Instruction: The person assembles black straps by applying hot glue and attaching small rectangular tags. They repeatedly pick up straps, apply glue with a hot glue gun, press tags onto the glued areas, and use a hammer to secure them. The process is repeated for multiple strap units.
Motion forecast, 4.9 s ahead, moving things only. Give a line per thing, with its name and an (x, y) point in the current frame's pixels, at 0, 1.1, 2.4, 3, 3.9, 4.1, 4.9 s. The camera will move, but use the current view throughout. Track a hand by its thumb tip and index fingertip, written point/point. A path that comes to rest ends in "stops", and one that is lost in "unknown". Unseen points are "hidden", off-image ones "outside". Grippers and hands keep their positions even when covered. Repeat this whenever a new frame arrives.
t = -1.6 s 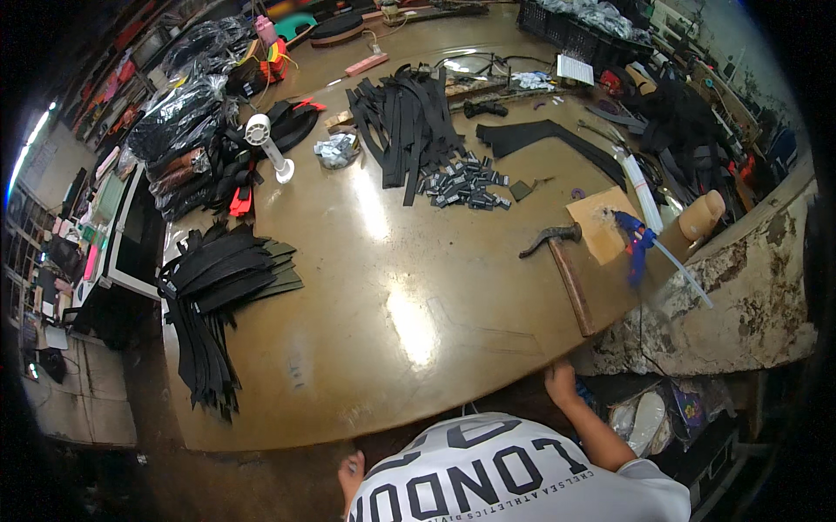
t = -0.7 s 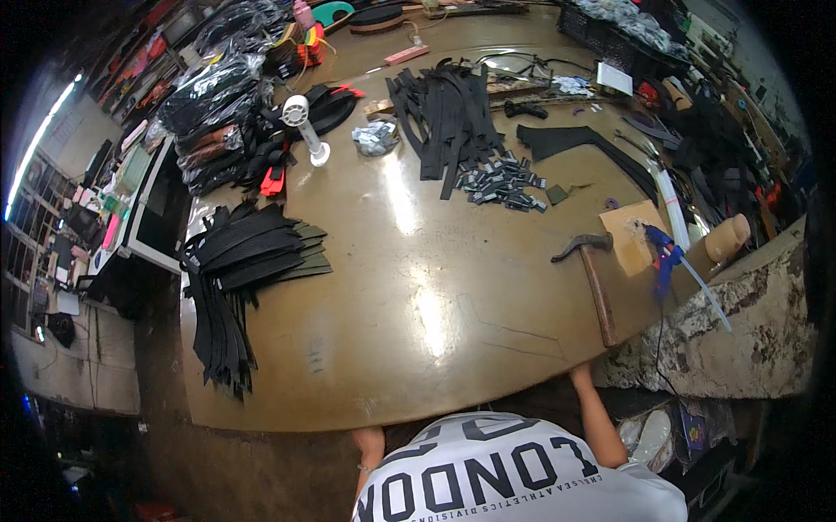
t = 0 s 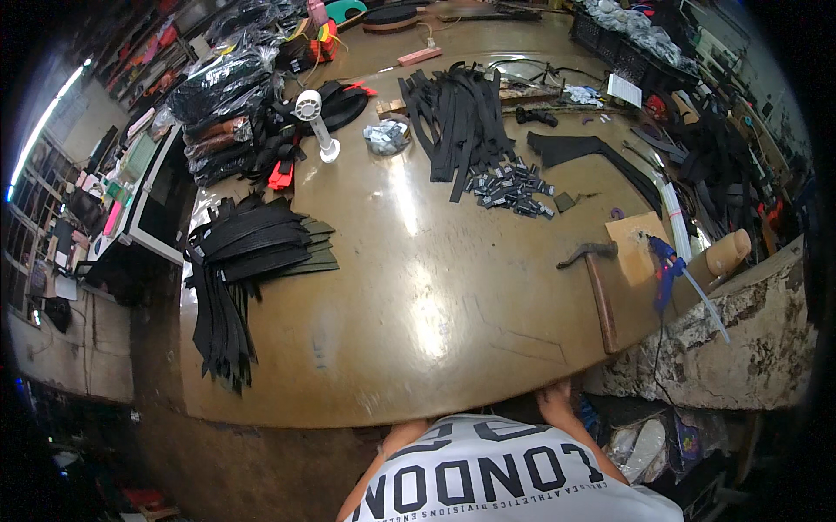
narrow black strap: (461, 172) (428, 201) (437, 294) (436, 294) (443, 296) (442, 296) (431, 302)
blue hot glue gun: (666, 262) (666, 262) (666, 262) (669, 256) (480, 308) (477, 305) (657, 259)
left hand: (424, 422)/(416, 398) (428, 218)/(424, 224) (457, 406)/(447, 401) (460, 410)/(453, 404) stops
right hand: (538, 396)/(539, 382) (538, 386)/(517, 394) (416, 216)/(428, 192) (658, 263)/(674, 256) (483, 323)/(497, 294) (479, 320)/(491, 289) (651, 274)/(665, 283)

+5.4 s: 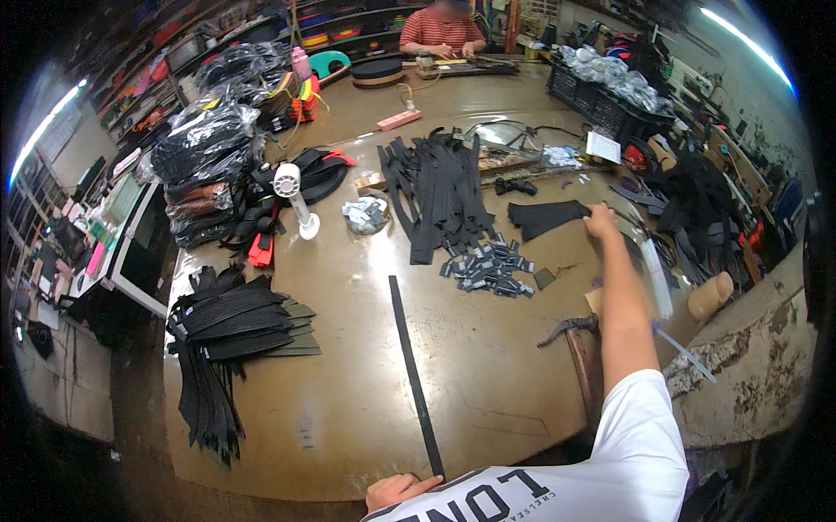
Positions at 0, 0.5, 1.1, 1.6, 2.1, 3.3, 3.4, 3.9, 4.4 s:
narrow black strap: (414, 378) (413, 382) (407, 392) (409, 392) (404, 386) (412, 399) (413, 403) (411, 390) (410, 390)
V-shaped black strap: (580, 209) (583, 206) (579, 197) (564, 124) (370, 472) (406, 360) (405, 375) (424, 397) (425, 400)
left hand: (435, 491)/(435, 479) (445, 486)/(442, 471) (452, 475)/(452, 458) (452, 479)/(447, 470) (452, 481)/(444, 468) (447, 482)/(438, 474) stops
right hand: (585, 219)/(589, 209) (588, 218)/(595, 208) (590, 202)/(596, 195) (580, 128)/(564, 109) (421, 507)/(392, 489) (409, 366)/(407, 347) (411, 382)/(405, 364) (433, 405)/(432, 390) (435, 409)/(424, 397)

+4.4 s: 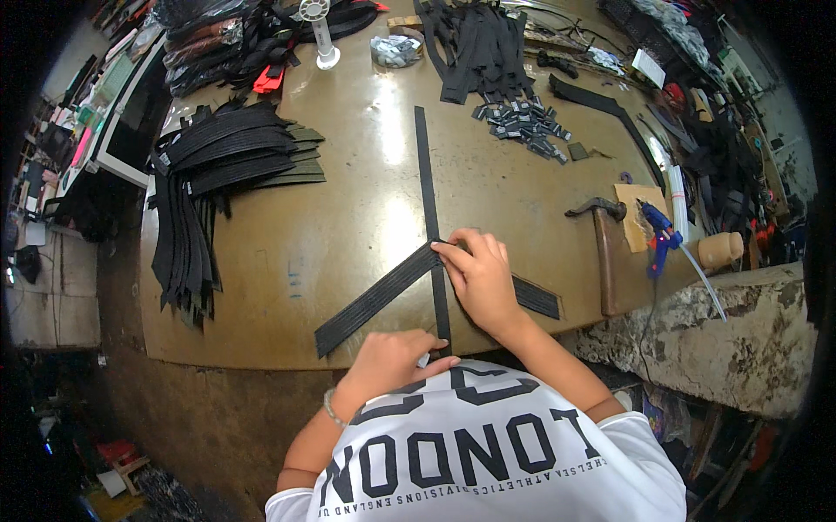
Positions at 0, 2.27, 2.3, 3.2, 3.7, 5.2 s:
bunch of white labels: (423, 360) (400, 282) (399, 281) (403, 295) hidden (410, 286)
small black and grey tag: hidden hidden hidden (467, 273) (450, 266) (449, 263)
left hand: (449, 358)/(438, 350) (423, 271)/(415, 248) (422, 271)/(414, 247) (424, 283)/(418, 269) (428, 365)/(436, 345) (439, 280)/(422, 270)
right hand: (447, 263)/(436, 247) (663, 221)/(664, 240) (662, 226)/(664, 249) (467, 274)/(464, 267) (448, 273)/(451, 263) (448, 274)/(444, 257)

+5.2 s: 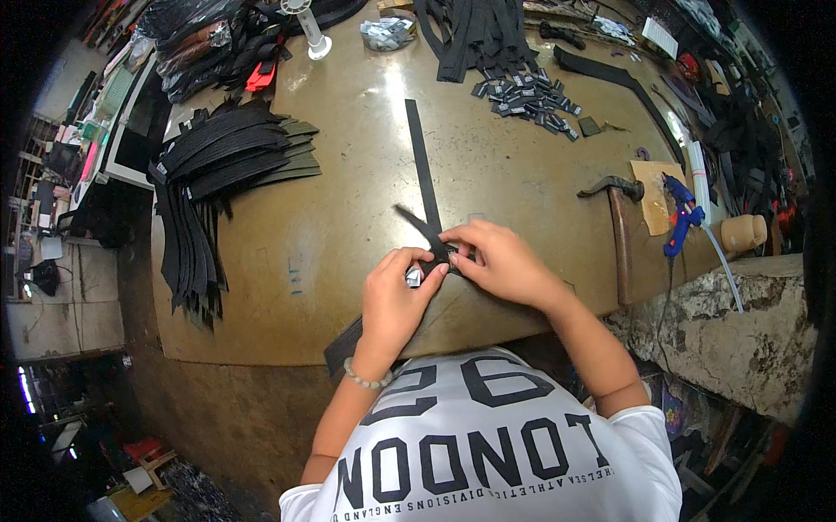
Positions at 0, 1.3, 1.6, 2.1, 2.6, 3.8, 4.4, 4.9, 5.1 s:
narrow black strap: (430, 209) (429, 210) (424, 202) (424, 198) (425, 201) (438, 279) (452, 285) stops
wooden-handled hammer: (619, 228) (619, 228) (621, 217) (484, 288) (609, 199) stops
bunch of white labels: (414, 277) hidden (406, 303) (401, 299) hidden (420, 259) (422, 264) stops
left hand: (444, 270)/(427, 259) (443, 269)/(438, 245) (415, 281)/(411, 262) (405, 288)/(403, 271) (434, 275)/(418, 272) (428, 257)/(420, 238) (428, 274)/(444, 242) (436, 257)/(442, 240) (436, 254)/(443, 242)
right hand: (454, 263)/(449, 245) (496, 280)/(470, 257) (620, 218)/(629, 226) (478, 307)/(492, 288) (594, 202)/(607, 175) (448, 270)/(426, 237) (453, 291)/(443, 276) (530, 296)/(516, 267) (563, 305)/(554, 289)

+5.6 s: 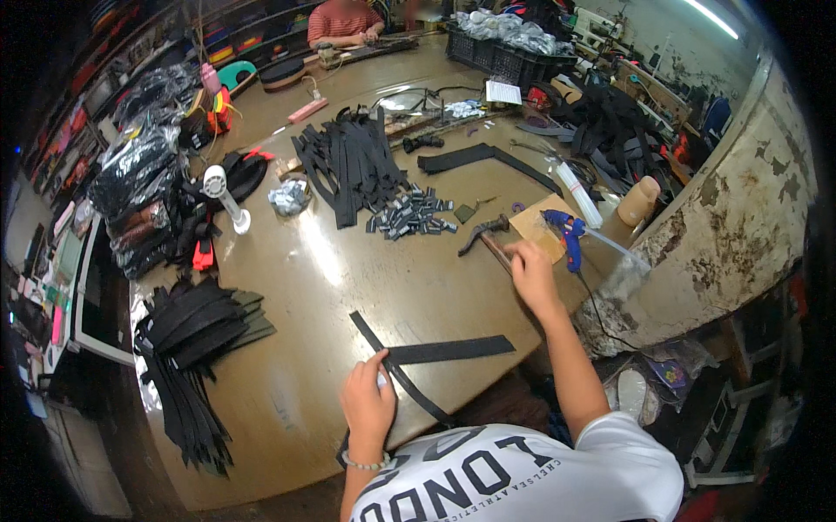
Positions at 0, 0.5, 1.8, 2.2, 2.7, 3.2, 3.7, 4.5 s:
blue hot glue gun: (568, 231) (568, 231) (568, 231) (568, 231) (568, 231) (568, 231) (572, 224) (445, 326)
left hand: (383, 372)/(385, 355) (379, 365)/(377, 356) (388, 372)/(381, 362) (395, 382)/(376, 368) (397, 379)/(391, 363) (403, 383)/(392, 361) (395, 371)/(381, 357) (391, 370)/(381, 361)
right hand: (517, 257)/(509, 248) (503, 216)/(503, 210) (405, 330)/(400, 306) (425, 374)/(418, 365) (422, 370)/(399, 354) (496, 318)/(492, 293) (570, 235)/(587, 224) (459, 337)/(455, 303)

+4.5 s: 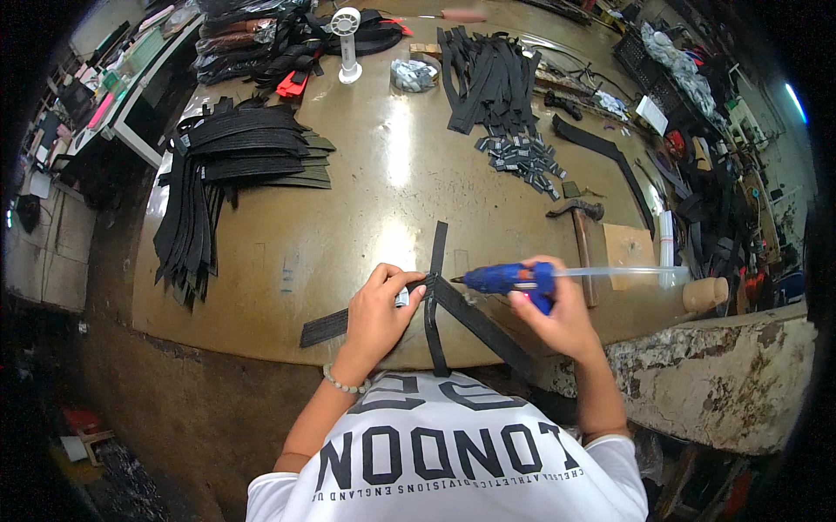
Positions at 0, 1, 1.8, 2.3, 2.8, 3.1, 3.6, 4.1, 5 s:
blue hot glue gun: (512, 281) (493, 312) (645, 273) stops
bunch of white labels: (402, 298) (408, 295) (418, 304) (408, 298) (374, 274) (401, 299) (403, 299) (394, 306) (409, 285)
black and white printed label: hidden hidden (417, 264) (455, 312) (468, 286) (444, 284) (452, 300) (447, 294) (433, 276)
left hand: (424, 290)/(419, 276) (425, 286)/(421, 274) (423, 264)/(423, 229) (406, 254)/(417, 233) (395, 268)/(406, 253) (435, 292)/(446, 282) (442, 292)/(448, 288) (437, 296)/(438, 293) (426, 280)/(414, 276)
right hand: (512, 300)/(525, 265) (498, 324)/(504, 294) (431, 281)/(423, 275) (447, 316)/(451, 301) (481, 289)/(471, 292) (458, 287)/(447, 295) (454, 302)/(444, 302) (457, 297)/(446, 287) (437, 277)/(448, 281)

